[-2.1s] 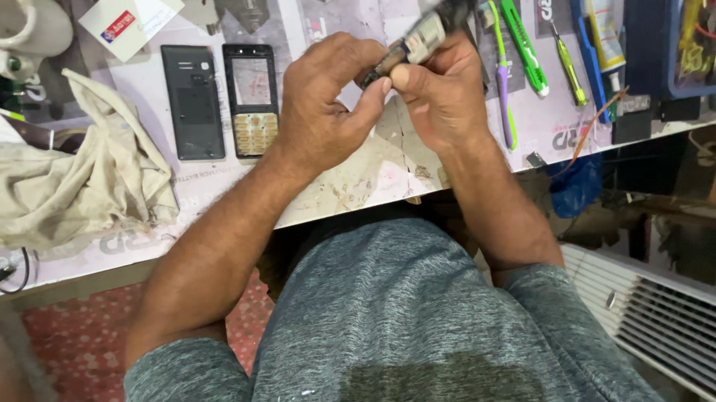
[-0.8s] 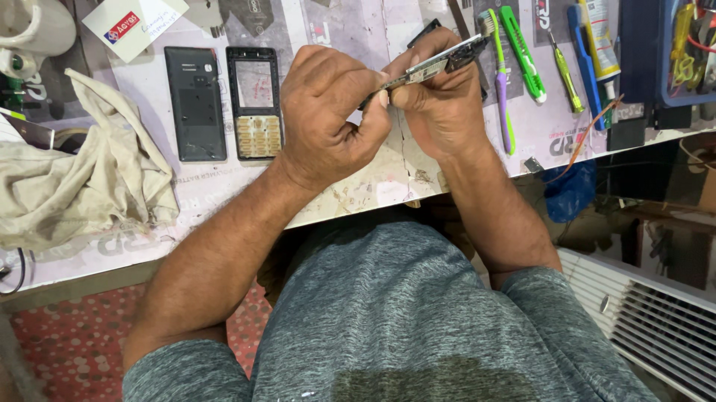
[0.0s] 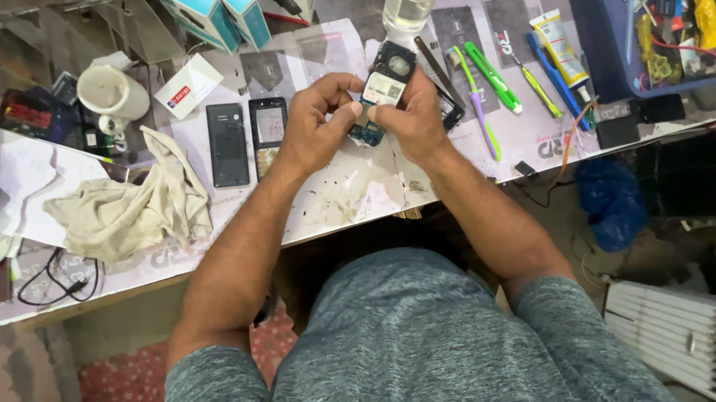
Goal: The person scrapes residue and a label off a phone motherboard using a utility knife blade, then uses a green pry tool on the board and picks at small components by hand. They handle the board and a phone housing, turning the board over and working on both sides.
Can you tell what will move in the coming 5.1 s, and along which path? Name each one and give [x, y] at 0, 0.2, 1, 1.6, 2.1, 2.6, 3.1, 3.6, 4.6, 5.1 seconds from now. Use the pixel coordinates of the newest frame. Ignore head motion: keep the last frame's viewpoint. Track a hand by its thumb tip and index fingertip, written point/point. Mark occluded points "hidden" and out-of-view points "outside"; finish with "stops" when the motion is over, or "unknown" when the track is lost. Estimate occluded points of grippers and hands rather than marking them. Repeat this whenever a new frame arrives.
blue phone motherboard with white label: [383, 93] [380, 94] [374, 87] [374, 71] [375, 73] [383, 73] [358, 74] [350, 90] [334, 101] [325, 101]
left hand: [356, 110]/[361, 91] [358, 108]/[363, 99] [356, 99]/[356, 99] [361, 98]/[356, 95] [359, 100]/[358, 94] [363, 98]/[364, 91] [358, 92]/[356, 78] [364, 110]/[356, 93] [352, 115]/[343, 104] [343, 115]/[330, 98]
right hand: [375, 110]/[381, 72] [372, 109]/[379, 64] [368, 100]/[373, 66] [368, 102]/[372, 71] [369, 107]/[372, 68] [378, 105]/[378, 69] [371, 106]/[374, 89] [380, 111]/[385, 102] [365, 120]/[373, 119] [358, 124]/[367, 121]

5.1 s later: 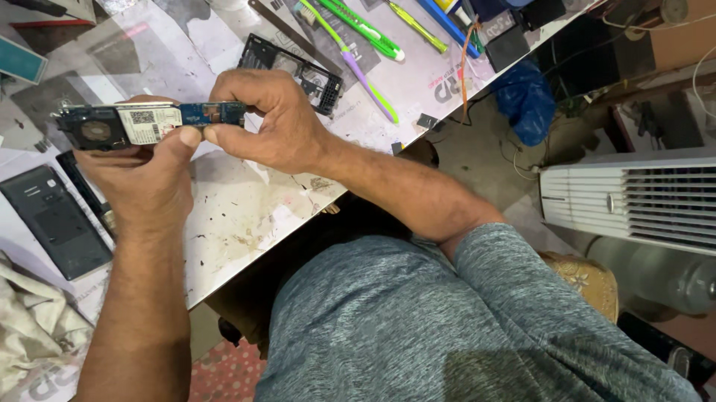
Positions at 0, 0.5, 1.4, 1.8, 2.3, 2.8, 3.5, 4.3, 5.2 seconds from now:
blue phone motherboard with white label: [154, 121] [157, 128] [189, 101] [191, 109] [179, 108] [164, 98] [169, 97] [170, 117] [217, 90]
left hand: [191, 127]/[164, 112] [194, 132]/[164, 112] [213, 119]/[202, 97] [216, 123]/[195, 106] [203, 128]/[188, 107] [152, 116]/[159, 88] [198, 117]/[156, 73] [209, 129]/[160, 90] [227, 119]/[203, 101]
right hand: [213, 135]/[223, 128] [213, 139]/[234, 131] [243, 108]/[244, 104] [247, 114]/[244, 109] [251, 128]/[231, 111] [232, 117]/[228, 81] [220, 109]/[224, 82] [230, 136]/[221, 80] [241, 110]/[240, 100]

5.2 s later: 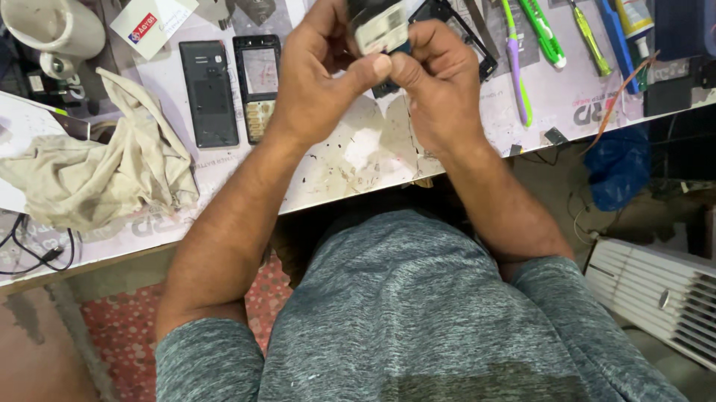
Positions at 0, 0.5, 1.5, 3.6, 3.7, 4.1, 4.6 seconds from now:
blue phone motherboard with white label: [383, 33] [413, 19] [413, 40] [331, 80] stops
left hand: [387, 62]/[369, 38] [403, 68]/[389, 59] [386, 65]/[384, 60] unknown
right hand: [390, 60]/[391, 51] [416, 44]/[409, 34] [406, 70]/[410, 49] [346, 106]/[350, 99] stops

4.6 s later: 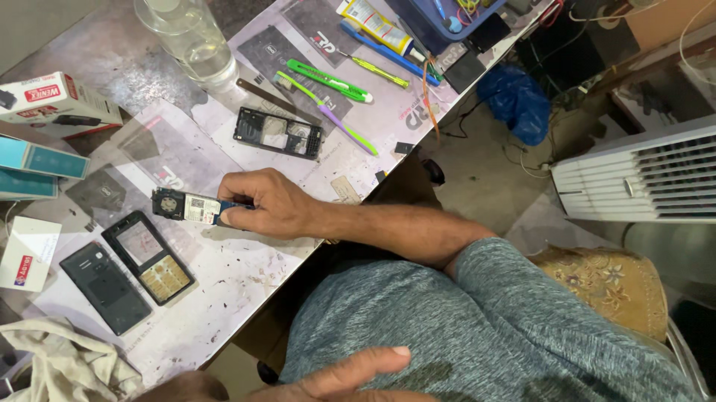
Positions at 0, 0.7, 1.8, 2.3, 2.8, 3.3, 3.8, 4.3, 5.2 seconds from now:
blue phone motherboard with white label: [201, 209] [201, 211] [202, 211] [201, 213] [201, 211] [202, 213] [203, 213] [204, 214] [219, 193]
left hand: outside outside outside outside/[433, 395] outside outside outside outside outside/[468, 369]
right hand: [226, 219]/[227, 211] [227, 221]/[229, 211] [228, 219]/[229, 212] [227, 222]/[229, 213] [228, 220]/[230, 213] [227, 221]/[230, 213] [228, 221]/[230, 214] [231, 220]/[232, 211] [242, 200]/[244, 196]

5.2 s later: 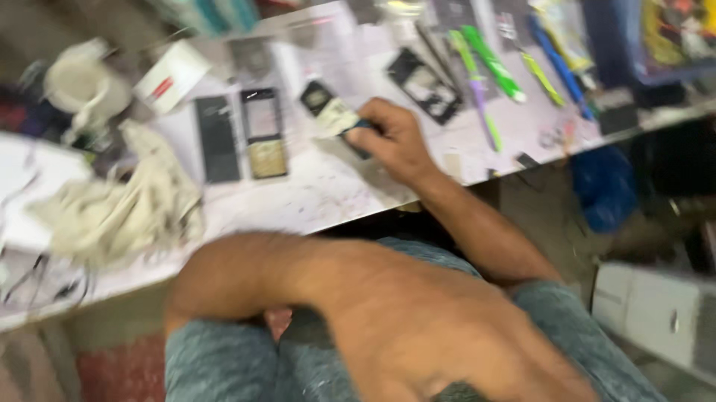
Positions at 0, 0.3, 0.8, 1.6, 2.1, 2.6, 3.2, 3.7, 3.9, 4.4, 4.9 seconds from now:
blue phone motherboard with white label: [337, 118] [344, 113] [365, 80] [353, 146] [350, 137] [353, 140] [352, 141] [349, 143] [351, 143] [353, 142] [346, 150]
left hand: [495, 380]/[532, 369] [522, 365]/[552, 359] [326, 173]/[320, 157] [350, 164]/[349, 169] [353, 166]/[344, 163] [357, 167]/[349, 146] [352, 162]/[345, 144] [343, 160]/[343, 151] [344, 160]/[344, 154] [353, 172]/[345, 153] [335, 156]/[334, 145]
right hand: [352, 135]/[354, 132] [361, 128]/[363, 127] [377, 103]/[374, 102] [364, 163]/[365, 160] [368, 167]/[362, 151] [373, 158]/[364, 156] [367, 160]/[363, 155] [359, 163]/[358, 155] [359, 158]/[359, 158] [362, 159]/[359, 159] [362, 169]/[362, 168]

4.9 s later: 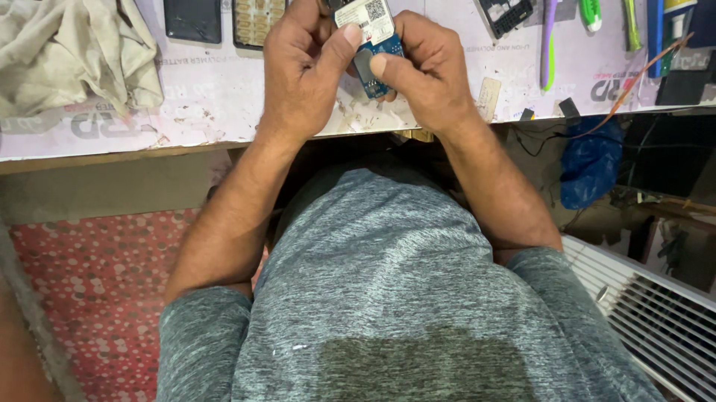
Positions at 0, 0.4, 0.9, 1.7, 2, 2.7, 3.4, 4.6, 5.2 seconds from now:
blue phone motherboard with white label: [367, 28] [374, 36] [372, 33] [375, 52] [371, 46] [377, 27] [373, 30] [377, 27] [372, 32]
left hand: [354, 30]/[354, 17] [368, 37]/[365, 24] [369, 32]/[366, 20] [361, 46]/[359, 36] [361, 45]/[361, 29] [372, 59]/[364, 27] [367, 40]/[361, 30] [371, 67]/[363, 33] [375, 58]/[363, 39]
right hand: [380, 61]/[379, 61] [384, 42]/[381, 49] [390, 33]/[389, 56] [383, 56]/[378, 57] [380, 51]/[376, 51] [388, 45]/[378, 29] [388, 46]/[376, 30] [392, 42]/[377, 25] [387, 46]/[374, 30]

